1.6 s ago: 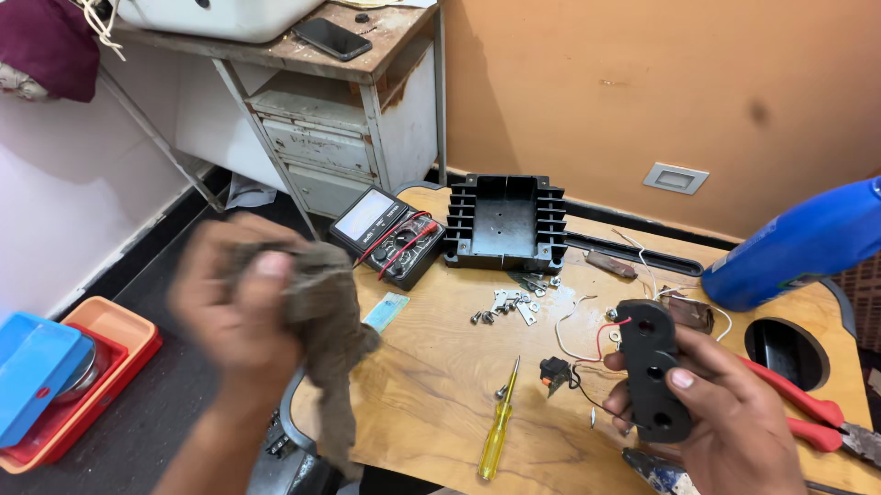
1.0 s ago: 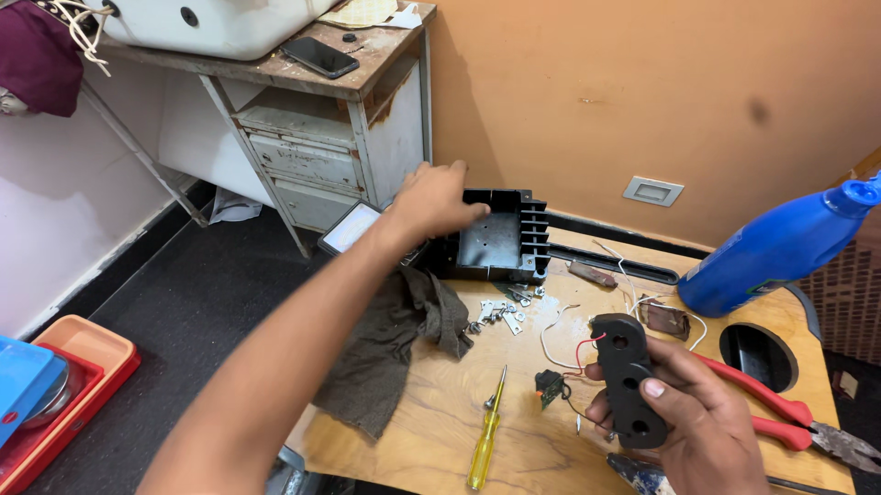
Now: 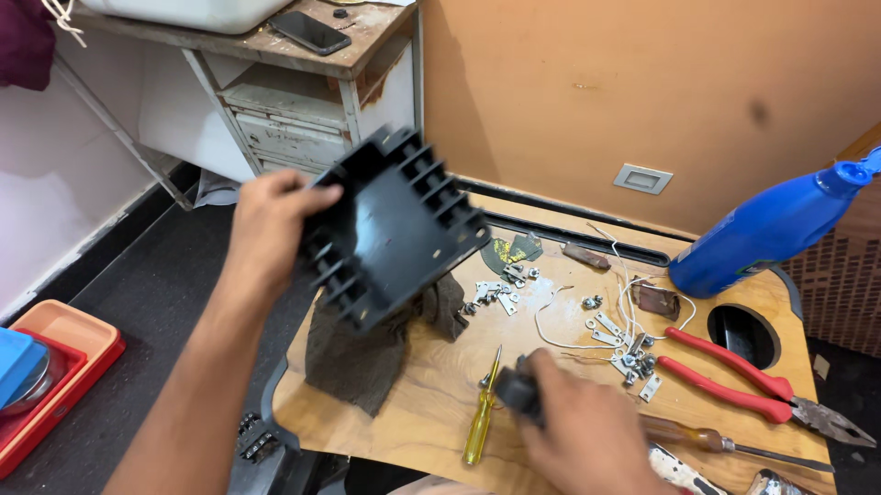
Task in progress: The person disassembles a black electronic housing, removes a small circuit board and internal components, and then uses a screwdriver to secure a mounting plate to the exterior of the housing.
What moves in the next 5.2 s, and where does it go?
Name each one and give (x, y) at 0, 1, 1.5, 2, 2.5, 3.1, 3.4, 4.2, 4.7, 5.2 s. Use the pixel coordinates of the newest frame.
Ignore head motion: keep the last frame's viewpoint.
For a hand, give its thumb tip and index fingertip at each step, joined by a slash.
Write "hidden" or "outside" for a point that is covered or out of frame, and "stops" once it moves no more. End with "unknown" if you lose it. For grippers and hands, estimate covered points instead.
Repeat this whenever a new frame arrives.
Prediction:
black finned housing: (390, 230) (356, 318) (375, 336) (361, 329) (363, 360) (421, 378) (417, 379) (504, 394) (500, 419) (516, 420)
black three-hole coil block: (520, 393) (541, 429) (552, 450) (552, 450) (552, 450) (539, 436) (560, 421) (667, 350) (587, 416) (617, 374)
small green circuit board: (553, 371) (542, 359) (542, 359) (542, 359) (542, 359) (542, 359) (543, 348) (582, 359) (512, 438) (502, 407)
yellow tester screwdriver: (482, 415) (477, 421) (491, 234) stops
left hand: (330, 196)/(325, 210) (309, 276)/(307, 283) (335, 287)/(330, 296) (319, 288)/(315, 295) (329, 310)/(320, 318) (394, 328)/(370, 330) (388, 330)/(366, 337) (463, 349)/(449, 331) (502, 413)/(506, 366) (510, 406)/(515, 385)
right hand: (527, 421)/(534, 373) (491, 466)/(469, 446) (511, 246)/(492, 228) (500, 334)/(491, 327) (512, 319)/(505, 311) (542, 477)/(526, 405) (558, 440)/(558, 381) (701, 317)/(625, 303) (605, 418)/(558, 396) (624, 377)/(593, 334)

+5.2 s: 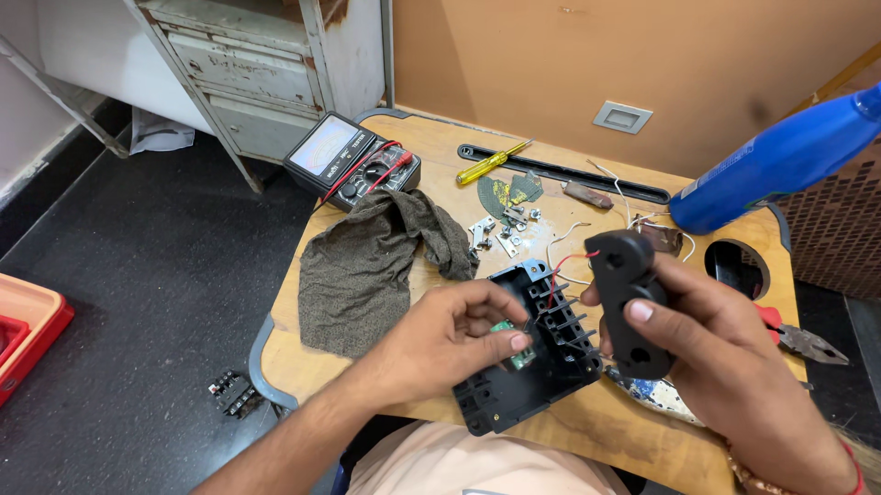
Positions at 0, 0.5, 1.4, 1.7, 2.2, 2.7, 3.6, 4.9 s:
black three-hole coil block: (630, 305) (637, 265) (538, 254) (524, 250) (480, 227) (479, 241) (524, 326) (508, 363)
small green circuit board: (515, 345) (533, 356) (553, 334) (563, 308) (637, 296) (645, 307) (595, 360) (566, 357)
left hand: (521, 344)/(522, 324) (539, 379)/(528, 343) (543, 251)/(556, 258) (519, 242)/(535, 244) (485, 251)/(467, 216) (489, 268)/(486, 240) (546, 377)/(540, 273) (507, 380)/(505, 318)
right hand: (640, 306)/(603, 268) (638, 262)/(609, 231) (605, 264)/(582, 184) (552, 349)/(546, 278) (630, 321)/(636, 294) (653, 332)/(660, 304) (593, 373)/(610, 329) (578, 382)/(582, 366)

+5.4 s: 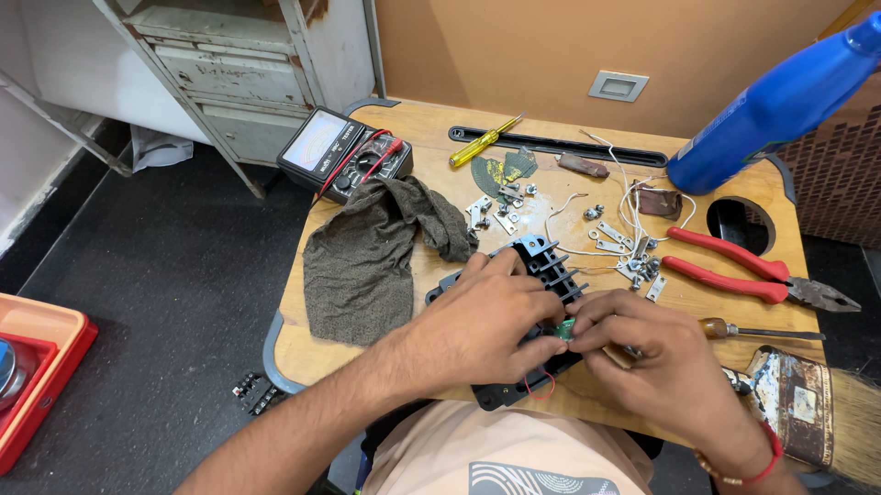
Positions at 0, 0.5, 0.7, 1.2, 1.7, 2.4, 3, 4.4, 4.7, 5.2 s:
black finned housing: (512, 325) (512, 325) (512, 325) (512, 325) (512, 325) (512, 325) (512, 325) (512, 325) (512, 325) (543, 323)
black three-hole coil block: hidden hidden hidden hidden hidden hidden (517, 338) (523, 330) (525, 338) (529, 352)
small green circuit board: (564, 330) (563, 316) (587, 324) (589, 330) (577, 326) (580, 337) (562, 327) (548, 311) (550, 304) (557, 333)
left hand: (553, 354)/(549, 324) (561, 350)/(554, 335) (564, 340)/(554, 329) (568, 349)/(550, 344) (565, 347)/(555, 332) (537, 352)/(547, 338) (492, 329)/(507, 308) (504, 329)/(512, 320) (513, 325)/(520, 317) (517, 368)/(520, 335)
right hand: (588, 358)/(582, 349) (583, 326)/(583, 313) (585, 345)/(581, 306) (604, 348)/(578, 301) (598, 333)/(587, 302) (591, 358)/(579, 320) (583, 333)/(551, 310) (561, 346)/(554, 330) (571, 340)/(562, 326) (587, 381)/(563, 350)

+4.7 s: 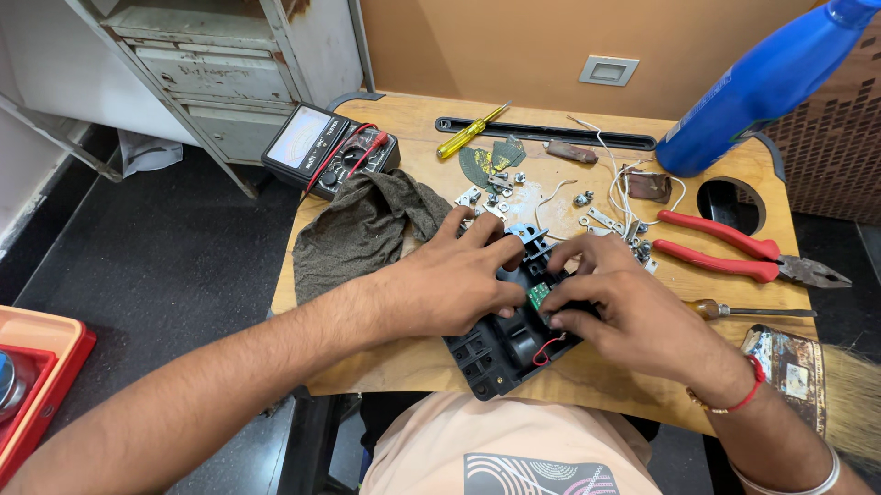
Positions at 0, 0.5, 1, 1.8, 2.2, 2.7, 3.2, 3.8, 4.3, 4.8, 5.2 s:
black finned housing: (512, 316) (519, 315) (508, 310) (496, 331) (479, 265) (496, 297) (521, 305) (513, 328) (501, 331) stops
black three-hole coil block: (515, 330) (519, 344) (508, 307) (493, 327) hidden hidden hidden hidden hidden hidden hidden
small green circuit board: (540, 296) (547, 324) (546, 317) (540, 324) hidden hidden hidden hidden hidden hidden hidden
left hand: (502, 318)/(510, 310) (507, 360)/(509, 327) (476, 406)/(528, 342) (473, 417)/(505, 322) (449, 302)/(459, 257) (420, 246)/(473, 260) (403, 285)/(465, 303) (474, 319)/(498, 311) (462, 319)/(490, 327) (455, 330)/(486, 338) (460, 335)/(482, 336)
right hand: (561, 331)/(552, 317) (578, 371)/(553, 341) (567, 368)/(550, 334) (564, 378)/(547, 338) (531, 237)/(513, 206) (549, 282)/(533, 243) (581, 293)/(553, 255) (579, 320)/(554, 254) (568, 321)/(538, 263) (569, 320)/(539, 267) (565, 314)/(536, 269)

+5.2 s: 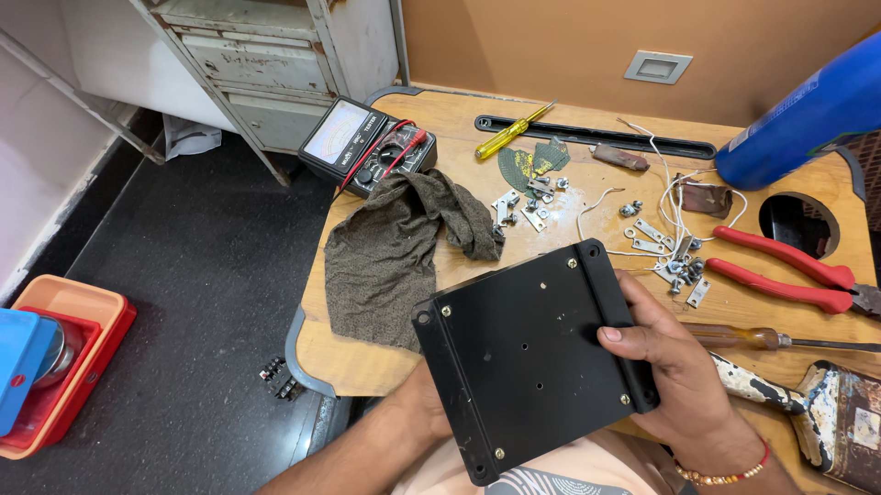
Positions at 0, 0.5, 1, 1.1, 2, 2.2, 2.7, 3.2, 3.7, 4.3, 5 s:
black finned housing: (534, 359) (538, 352) (533, 352) (532, 349) (530, 341) (531, 336) (540, 302) (542, 289) (546, 293) (536, 300) (535, 294)
left hand: (488, 346)/(512, 348) (497, 342)/(523, 337) (492, 335)/(516, 339) (495, 331)/(519, 337) (483, 312)/(515, 330) (485, 308)/(516, 323) (488, 279)/(527, 293) (484, 260)/(532, 276) (480, 269)/(523, 285) (499, 282)/(534, 290) (486, 283)/(518, 295)
right hand: (608, 333)/(575, 280) (614, 324)/(578, 274) (605, 326)/(578, 282) (605, 323)/(577, 279) (601, 318)/(573, 271) (602, 316)/(577, 265) (620, 282)/(590, 234) (619, 273)/(590, 225) (625, 275)/(596, 223) (609, 276)/(578, 228) (603, 272)/(576, 225)

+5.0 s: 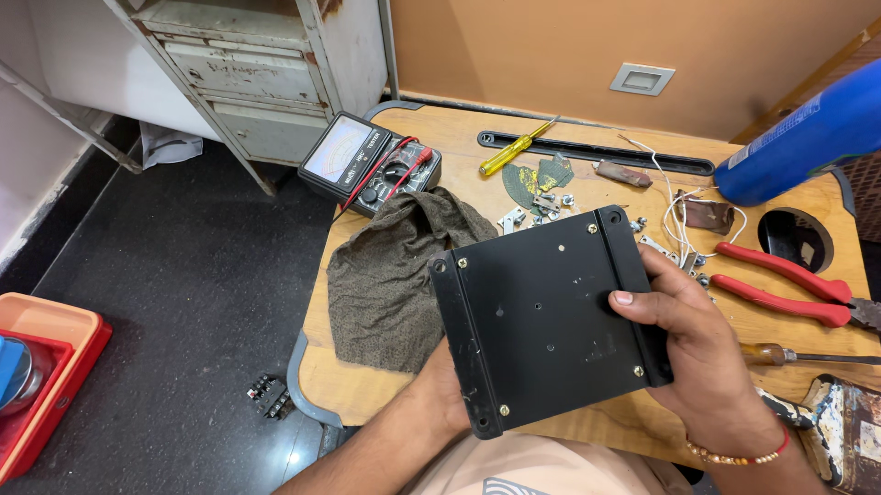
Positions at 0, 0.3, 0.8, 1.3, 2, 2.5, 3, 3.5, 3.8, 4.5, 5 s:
left hand: (498, 307)/(530, 319) (499, 306)/(531, 318) (501, 312)/(529, 327) (498, 312)/(526, 324) (514, 288)/(579, 285) (499, 304)/(535, 304) (503, 314)/(529, 316) (503, 320)/(529, 323) (502, 324)/(525, 328) (499, 321)/(524, 326) (526, 309)/(553, 317)
right hand: (623, 301)/(591, 251) (617, 296)/(585, 252) (613, 297)/(583, 247) (612, 297)/(581, 248) (645, 246)/(614, 235) (506, 129)/(500, 128) (487, 142)/(490, 139) (486, 138)/(495, 132) (486, 140)/(493, 132) (481, 141)/(484, 139) (484, 145)/(492, 137)

